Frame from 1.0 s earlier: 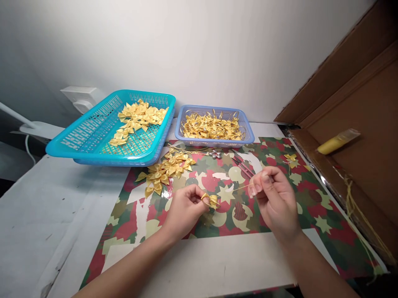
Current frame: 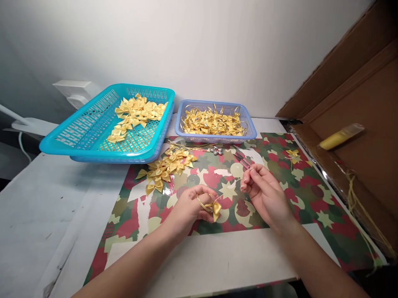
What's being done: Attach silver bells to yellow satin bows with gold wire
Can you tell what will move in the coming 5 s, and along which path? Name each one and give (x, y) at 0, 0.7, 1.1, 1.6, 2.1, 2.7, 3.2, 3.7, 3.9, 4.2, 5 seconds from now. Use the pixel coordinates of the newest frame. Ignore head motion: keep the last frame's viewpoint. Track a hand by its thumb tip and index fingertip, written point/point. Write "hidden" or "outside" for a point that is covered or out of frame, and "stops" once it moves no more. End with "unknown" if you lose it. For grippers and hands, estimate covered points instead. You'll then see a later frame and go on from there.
yellow satin bow with gold wire and silver bell: (215, 210) (216, 211) (212, 202) (212, 202) (213, 203) (207, 196) (201, 189) (199, 185) (202, 188) (216, 202) (212, 192)
left hand: (217, 198)/(216, 198) (224, 207)/(220, 199) (216, 202)/(213, 193) (217, 199)/(214, 190) (218, 201)/(219, 193) (211, 192)/(207, 184) (201, 187)/(202, 179) (201, 180)/(198, 179) (203, 183)/(201, 181) (203, 208)/(216, 209) (212, 187)/(205, 190)
right hand: (250, 169)/(251, 172) (252, 168)/(254, 171) (244, 170)/(245, 164) (221, 200)/(221, 206) (218, 197)/(218, 208) (232, 213)/(233, 228) (214, 202)/(190, 212) (254, 169)/(251, 184) (229, 184)/(227, 189) (215, 197)/(195, 218) (255, 169)/(246, 164)

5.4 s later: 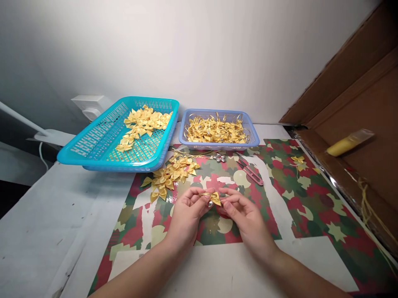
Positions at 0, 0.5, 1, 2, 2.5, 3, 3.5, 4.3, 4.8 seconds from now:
yellow satin bow with gold wire and silver bell: (214, 199) (218, 202) (219, 205) (219, 205) (220, 205) (221, 206) (220, 202) stops
left hand: (213, 193)/(204, 194) (220, 204)/(218, 205) (213, 209)/(214, 210) (211, 208)/(212, 210) (211, 208)/(211, 212) (210, 211)/(211, 215) (217, 207)/(212, 212) (220, 204)/(215, 209) (220, 201)/(214, 208)
right hand: (225, 200)/(223, 207) (225, 198)/(220, 202) (225, 200)/(221, 205) (224, 201)/(222, 206) (225, 201)/(222, 205) (224, 202)/(221, 205) (231, 193)/(229, 199) (226, 208)/(222, 214) (228, 209)/(224, 214)

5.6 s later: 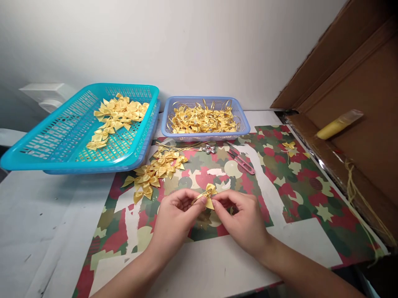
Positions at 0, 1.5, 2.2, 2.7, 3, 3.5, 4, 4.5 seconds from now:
right hand: (216, 201)/(210, 206) (212, 202)/(210, 209) (210, 200)/(209, 207) (210, 201)/(210, 208) (209, 199)/(210, 206) (209, 201)/(211, 206) stops

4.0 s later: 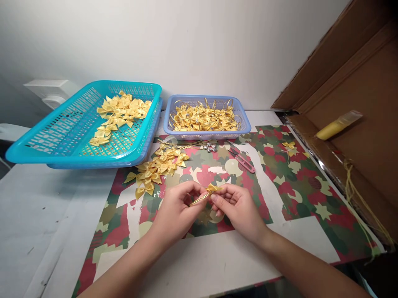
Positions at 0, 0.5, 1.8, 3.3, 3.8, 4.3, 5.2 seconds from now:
yellow satin bow with gold wire and silver bell: (213, 190) (211, 191) (211, 201) (215, 188) (213, 191) stops
right hand: (209, 195)/(211, 199) (208, 197)/(209, 201) (206, 210)/(212, 209) (211, 193)/(216, 200) (208, 197)/(216, 203) (209, 196)/(216, 202) (208, 196)/(219, 205)

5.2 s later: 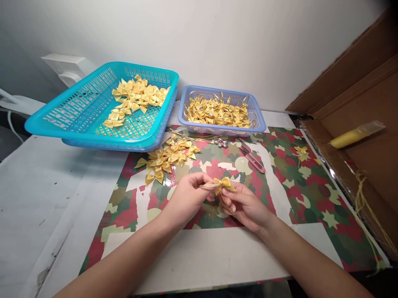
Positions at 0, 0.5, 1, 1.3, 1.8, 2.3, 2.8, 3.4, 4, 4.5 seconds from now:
left hand: (223, 185)/(215, 192) (224, 187)/(215, 193) (221, 190)/(215, 194) (220, 192)/(214, 196) (220, 188)/(215, 195) (219, 190)/(214, 195) (219, 193)/(214, 197) (219, 184)/(212, 192) stops
right hand: (220, 190)/(229, 200) (219, 189)/(227, 198) (220, 193)/(226, 198) (220, 193)/(224, 197) (221, 191)/(225, 196) (221, 192)/(225, 197) (221, 195)/(225, 199) (222, 193)/(220, 195) (221, 189)/(221, 195) (222, 192)/(219, 197)

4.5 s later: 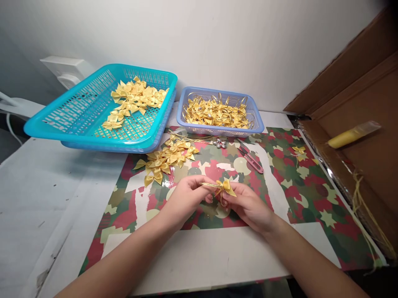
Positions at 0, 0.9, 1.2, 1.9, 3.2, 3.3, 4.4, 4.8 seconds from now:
left hand: (218, 187)/(217, 193) (221, 189)/(220, 192) (215, 185)/(210, 193) (221, 191)/(216, 193) (219, 192)/(217, 196) (220, 190)/(217, 194) (227, 194)/(218, 199) (224, 198)/(216, 200)
right hand: (221, 192)/(217, 198) (222, 195)/(226, 202) (222, 194)/(227, 202) (221, 197)/(223, 203) (221, 195)/(220, 201) (220, 197)/(222, 203) (220, 194)/(218, 203) (220, 193)/(211, 196)

